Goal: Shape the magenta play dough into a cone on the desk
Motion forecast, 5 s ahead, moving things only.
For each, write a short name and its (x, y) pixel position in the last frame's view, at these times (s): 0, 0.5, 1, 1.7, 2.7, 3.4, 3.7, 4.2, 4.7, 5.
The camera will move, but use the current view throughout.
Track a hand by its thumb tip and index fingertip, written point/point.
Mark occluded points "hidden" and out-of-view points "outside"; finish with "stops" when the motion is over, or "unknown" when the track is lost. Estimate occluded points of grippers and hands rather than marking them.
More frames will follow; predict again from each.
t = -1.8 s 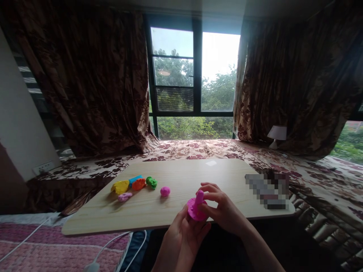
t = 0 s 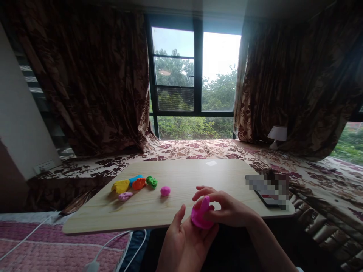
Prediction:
magenta dough disc with stem: (202, 214) (197, 211) (196, 211) (195, 209) (198, 211) (199, 212) (198, 212) (196, 215) (195, 218) (194, 217)
right hand: (204, 217)/(195, 210) (200, 211)/(197, 213) (198, 214)/(196, 214) (197, 211)/(194, 208) (198, 214)/(193, 213) (203, 210)/(199, 208) (202, 211)/(198, 210) (199, 216)/(195, 216) stops

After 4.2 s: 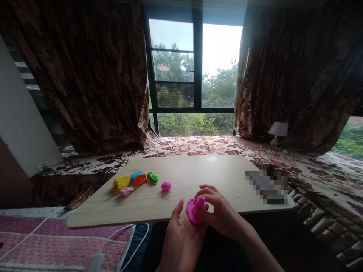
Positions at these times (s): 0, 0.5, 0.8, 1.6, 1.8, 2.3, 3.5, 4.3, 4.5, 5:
magenta dough disc with stem: (196, 210) (195, 213) (194, 213) (198, 209) (199, 210) (202, 213) (203, 194) stops
left hand: (188, 203)/(201, 193) (186, 204)/(201, 195) (187, 204)/(200, 194) (196, 207)/(199, 202) (197, 206)/(200, 201) (196, 199)/(205, 207) (203, 194)/(204, 192) stops
right hand: (199, 212)/(195, 212) (200, 211)/(195, 209) (198, 210)/(194, 211) (200, 209)/(194, 205) (200, 208)/(195, 201) (204, 203)/(200, 198) (213, 192)/(206, 187) (217, 194)/(206, 192) (213, 190)/(204, 191) (217, 196)/(208, 198)

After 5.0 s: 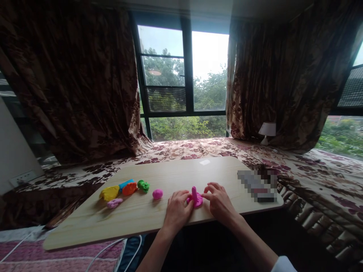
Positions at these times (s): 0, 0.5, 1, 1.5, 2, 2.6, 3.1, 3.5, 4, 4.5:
magenta dough disc with stem: (196, 198) (195, 197) (190, 196) (193, 204) (184, 198) (188, 200) stops
left hand: (194, 199)/(196, 195) (197, 197)/(197, 196) (188, 194)/(198, 194) (190, 199)/(200, 197) (188, 197)/(186, 200) (192, 200)/(189, 201) (191, 198)/(190, 200) (191, 199)/(189, 200) (190, 200)/(189, 200) (191, 201)/(191, 194)
right hand: (209, 199)/(200, 201) (209, 203)/(197, 205) (205, 197)/(202, 182) (200, 194)/(196, 186) (210, 189)/(207, 186) (207, 200)/(199, 195) (203, 204)/(193, 201) (198, 199)/(193, 201) (203, 203)/(195, 205) (198, 189)/(193, 192)

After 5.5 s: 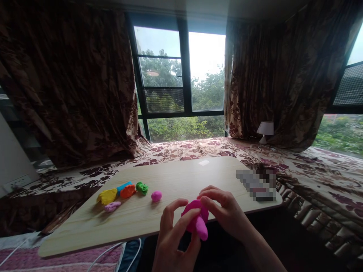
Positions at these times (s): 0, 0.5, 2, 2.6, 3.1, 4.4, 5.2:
magenta dough disc with stem: (197, 217) (195, 215) (199, 211) (200, 213) (199, 203) (185, 194) (185, 194)
magenta dough ball: (156, 196) (156, 196) (156, 196) (156, 196) (156, 196) (157, 197) (187, 210)
left hand: (195, 226)/(201, 213) (193, 223)/(195, 215) (194, 222)/(199, 215) (195, 223)/(202, 213) (193, 210)/(197, 203) (161, 186)/(160, 181) (182, 204)/(193, 208)
right hand: (202, 200)/(199, 206) (203, 199)/(198, 206) (203, 202)/(198, 201) (203, 199)/(198, 205) (204, 191)/(194, 196) (206, 193)/(202, 194) (189, 211)/(186, 204)

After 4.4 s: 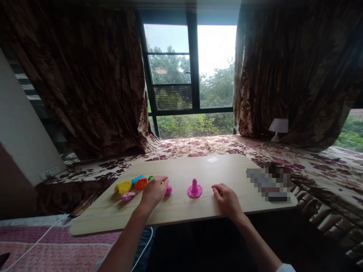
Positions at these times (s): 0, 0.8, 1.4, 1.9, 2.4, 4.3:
magenta dough ball: (168, 190) (199, 203) (200, 205) (217, 193) (190, 217) (174, 221)
left hand: (172, 179)/(170, 176) (194, 197)/(204, 202) (198, 206)/(201, 197) (204, 202)/(204, 193) (182, 198)/(200, 190) (165, 195)/(176, 177)
right hand: (215, 188)/(211, 189) (200, 205)/(198, 198) (204, 209)/(199, 196) (218, 193)/(212, 187) (191, 230)/(181, 216) (162, 248)/(161, 201)

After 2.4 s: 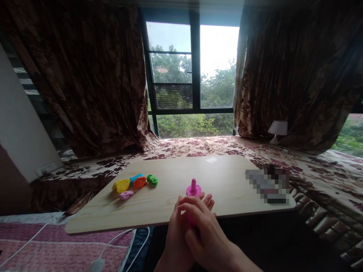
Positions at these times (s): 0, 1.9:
magenta dough ball: (189, 218) (173, 222)
left hand: (182, 198)/(200, 191) (165, 195)/(177, 176)
right hand: (191, 231)/(181, 217) (162, 249)/(162, 201)

